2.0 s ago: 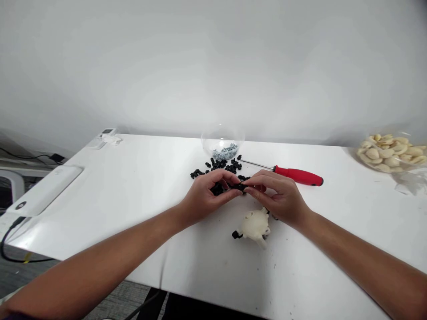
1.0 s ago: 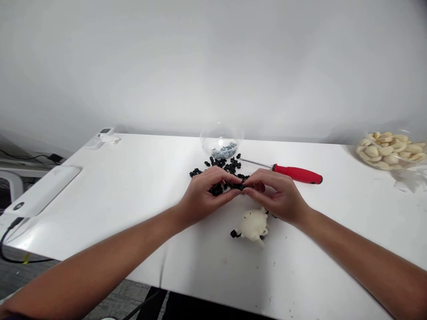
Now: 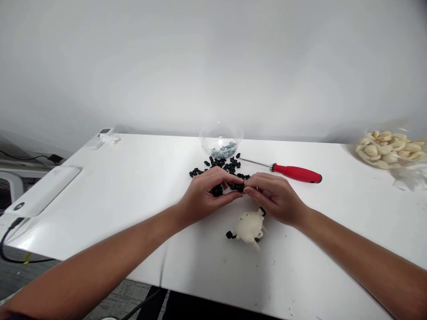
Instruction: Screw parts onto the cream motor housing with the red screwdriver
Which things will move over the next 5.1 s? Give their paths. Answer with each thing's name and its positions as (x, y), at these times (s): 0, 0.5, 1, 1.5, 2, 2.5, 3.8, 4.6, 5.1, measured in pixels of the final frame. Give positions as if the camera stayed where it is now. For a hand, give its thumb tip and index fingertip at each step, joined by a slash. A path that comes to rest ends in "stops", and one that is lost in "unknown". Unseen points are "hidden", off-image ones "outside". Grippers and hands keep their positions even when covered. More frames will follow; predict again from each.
left hand: (241, 194)/(243, 184) (240, 192)/(242, 184) (239, 188)/(241, 182) (242, 194)/(245, 187) (236, 189)/(239, 187) (235, 189)/(240, 183) (240, 192)/(238, 187) (237, 188)/(234, 185) (236, 188)/(236, 183)
right hand: (247, 190)/(247, 197) (245, 190)/(246, 192) (251, 191)/(253, 192) (248, 192)/(251, 192) (245, 192)/(244, 187) (246, 189)/(246, 188) (245, 190)/(246, 190) (244, 192)/(240, 183) (247, 189)/(238, 183)

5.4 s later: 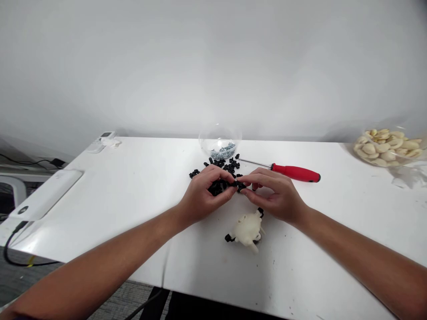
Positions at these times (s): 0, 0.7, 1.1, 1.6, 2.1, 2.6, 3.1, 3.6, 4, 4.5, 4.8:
small black plastic clip: (237, 184) (237, 183) (240, 183) (239, 184) (239, 188) (239, 188) (243, 189) (258, 174) (250, 172) (250, 178) (251, 177)
left hand: (234, 187)/(233, 184) (233, 186)/(234, 182) (224, 172)/(222, 171) (234, 185)/(236, 182) (235, 190)/(239, 188) (237, 193)/(238, 187) (238, 194)/(241, 192) (237, 189)/(239, 184) (231, 190)/(235, 176) (222, 183)/(231, 169) (206, 158)/(215, 161)
right hand: (245, 190)/(238, 183) (245, 191)/(240, 181) (246, 189)/(240, 182) (243, 191)/(241, 181) (243, 193)/(244, 192) (245, 190)/(245, 190) (249, 192)/(246, 192) (261, 178)/(261, 180) (252, 176)/(254, 176) (250, 180)/(254, 179) (250, 180)/(255, 181)

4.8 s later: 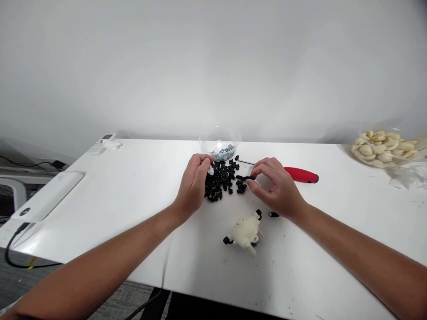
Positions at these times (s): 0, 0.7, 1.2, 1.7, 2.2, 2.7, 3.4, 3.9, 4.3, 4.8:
cream motor housing with two black clips: (246, 232) (246, 232) (246, 232) (246, 232) (246, 232) (246, 232) (249, 245) outside hidden hidden
cream motor housing with metal motor: hidden hidden hidden hidden hidden hidden outside outside outside (341, 216)
pile of black plastic clips: (220, 180) (217, 181) (219, 181) (224, 182) (229, 184) (230, 183) (235, 188) stops
left hand: (206, 160)/(215, 162) (194, 156)/(208, 161) (214, 160)/(210, 171) (214, 163)/(219, 169) (241, 201)/(236, 171) (239, 199)/(237, 173) (234, 188)/(240, 181) (234, 184)/(236, 175) (230, 180)/(231, 175) (215, 156)/(220, 152)
right hand: (249, 181)/(254, 182) (246, 185)/(242, 180) (246, 184)/(242, 181) (249, 183)/(241, 177) (254, 189)/(237, 183) (252, 190)/(242, 192) (255, 262)/(235, 248) outside unknown

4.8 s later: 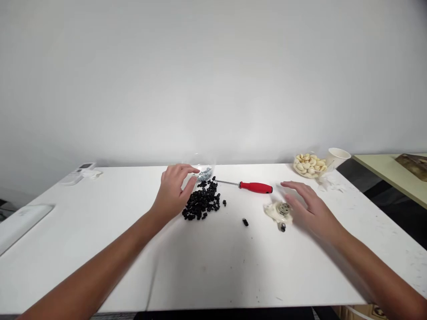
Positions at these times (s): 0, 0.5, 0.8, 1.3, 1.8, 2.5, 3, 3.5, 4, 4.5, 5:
red screwdriver: (252, 187) (255, 184) (264, 180) (268, 181) (271, 180) (272, 179) (270, 178) (270, 178) stops
small black plastic clip: (246, 222) (246, 222) (246, 222) (246, 222) (246, 222) (246, 222) (252, 201) (262, 203) (263, 203) (267, 206) (271, 217)
left hand: (195, 178)/(200, 175) (203, 178)/(201, 176) (202, 171)/(200, 173) (216, 184)/(212, 186) (222, 197)/(222, 193) (248, 220)/(238, 217) (252, 204)/(255, 202) (261, 204)/(264, 204) (262, 202)/(266, 203) (266, 209)/(268, 208) (271, 220)/(270, 218)
right hand: (287, 197)/(280, 186) (259, 189)/(256, 183) (267, 179)/(265, 179) (271, 178)/(272, 181) (276, 175)/(274, 181) (280, 170)/(274, 179) (276, 170)/(275, 179) (275, 170)/(272, 180) (275, 170)/(271, 181) (275, 170)/(272, 182) (274, 171)/(268, 181)

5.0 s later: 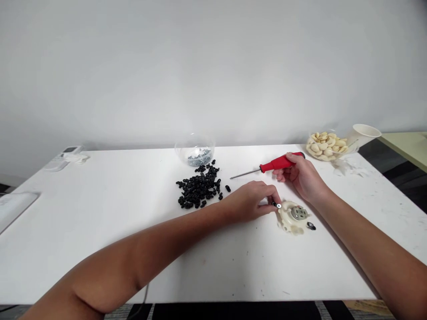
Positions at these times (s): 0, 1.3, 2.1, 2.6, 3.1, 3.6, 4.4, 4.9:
red screwdriver: (275, 164) (273, 173) (273, 173) (271, 174) (271, 177) (271, 176) (269, 174) (266, 174)
cream motor housing with metal motor: (294, 217) (217, 192) (212, 180) (209, 183) (208, 187) (211, 187) (206, 177) (206, 177)
small black plastic clip: (277, 205) (214, 187) (213, 186) (213, 188) (214, 191) (215, 190) (204, 180) (204, 179)
left hand: (277, 210)/(277, 208) (210, 193)/(220, 185) (209, 191)/(219, 185) (209, 192)/(219, 188) (209, 193)/(220, 192) (211, 192)/(221, 191) (197, 184)/(211, 176) (199, 184)/(212, 176)
right hand: (284, 154)/(275, 165) (286, 162)/(282, 175) (280, 165)/(274, 174) (280, 166)/(274, 173) (278, 168)/(273, 175) (279, 167)/(272, 175) (280, 167)/(274, 176) (278, 167)/(269, 175)

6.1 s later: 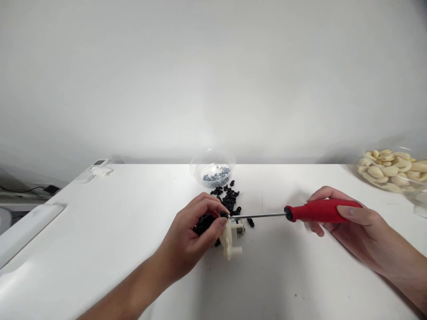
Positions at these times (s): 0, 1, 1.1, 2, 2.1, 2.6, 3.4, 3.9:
red screwdriver: (312, 212) (314, 210) (314, 210) (312, 210) (312, 210) (311, 209) (306, 204) (305, 206)
right hand: (331, 205)/(312, 209) (335, 212)/(316, 201) (335, 212)/(316, 201) (330, 210)/(313, 201) (331, 211)/(313, 201) (330, 211)/(313, 198) (325, 201)/(311, 199) (324, 200)/(308, 202)

